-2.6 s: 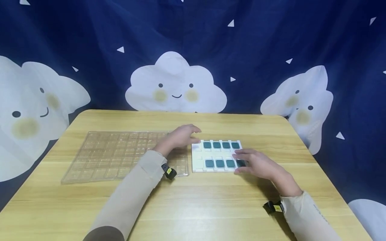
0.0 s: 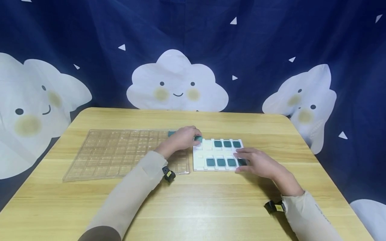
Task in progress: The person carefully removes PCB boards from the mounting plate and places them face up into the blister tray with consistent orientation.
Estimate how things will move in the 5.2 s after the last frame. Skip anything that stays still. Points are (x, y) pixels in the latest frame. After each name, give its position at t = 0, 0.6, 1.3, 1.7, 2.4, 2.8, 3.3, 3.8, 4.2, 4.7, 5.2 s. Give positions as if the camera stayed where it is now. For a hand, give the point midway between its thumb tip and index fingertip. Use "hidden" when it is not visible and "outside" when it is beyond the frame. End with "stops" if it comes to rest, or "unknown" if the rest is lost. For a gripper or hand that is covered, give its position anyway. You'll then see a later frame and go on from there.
small green square PCB: (198, 139) (188, 136) (182, 136) (181, 138) (180, 133) (180, 137) (180, 139) (180, 139) hidden hidden hidden
left hand: (200, 140) (189, 136) (184, 138) (183, 139) (183, 134) (182, 137) (182, 140) (183, 139) (188, 139) (198, 145) (206, 150)

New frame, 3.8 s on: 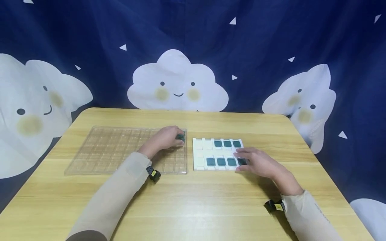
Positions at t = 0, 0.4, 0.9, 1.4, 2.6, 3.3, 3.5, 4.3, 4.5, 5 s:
small green square PCB: (211, 161) (211, 161) (211, 161) (211, 161) (211, 161) (211, 161) (211, 161) (207, 153) (204, 148) (194, 141)
left hand: (183, 139) (188, 139) (198, 145) (206, 150) (214, 164) (212, 164) (213, 163) (208, 154) (205, 150) (195, 143)

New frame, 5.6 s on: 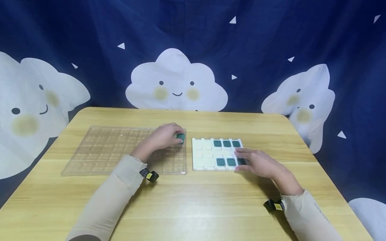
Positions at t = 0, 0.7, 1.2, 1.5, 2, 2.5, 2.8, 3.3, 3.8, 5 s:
small green square PCB: (180, 137) (171, 135) (171, 137) (171, 138) (170, 139) (169, 139) (170, 140) (170, 140) hidden (170, 141)
left hand: (182, 137) (173, 136) (172, 137) (172, 139) (171, 140) (171, 141) (170, 141) (170, 140) (179, 136) (211, 138)

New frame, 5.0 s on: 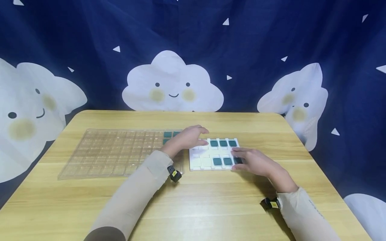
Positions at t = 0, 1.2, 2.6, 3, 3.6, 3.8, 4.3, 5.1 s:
small green square PCB: (214, 143) (214, 143) (212, 142) (208, 142) (201, 141) (198, 142) (188, 142) (177, 141)
left hand: (207, 138) (215, 144) (214, 142) (210, 142) (202, 142) (199, 143) (189, 143) (179, 143)

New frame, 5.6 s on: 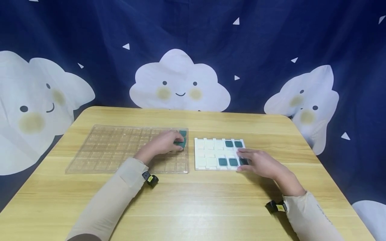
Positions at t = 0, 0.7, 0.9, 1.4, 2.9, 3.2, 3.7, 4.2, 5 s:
left hand: (182, 146) (183, 148) (183, 148) (183, 148) (183, 148) (182, 148) (190, 142) (205, 138) (219, 141)

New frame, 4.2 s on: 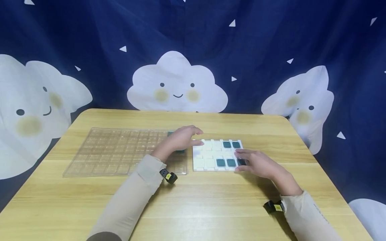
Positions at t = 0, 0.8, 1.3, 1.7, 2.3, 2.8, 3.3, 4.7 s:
left hand: (202, 139) (216, 142) (221, 149) (223, 155) (224, 164) (223, 166) (222, 166) (222, 161)

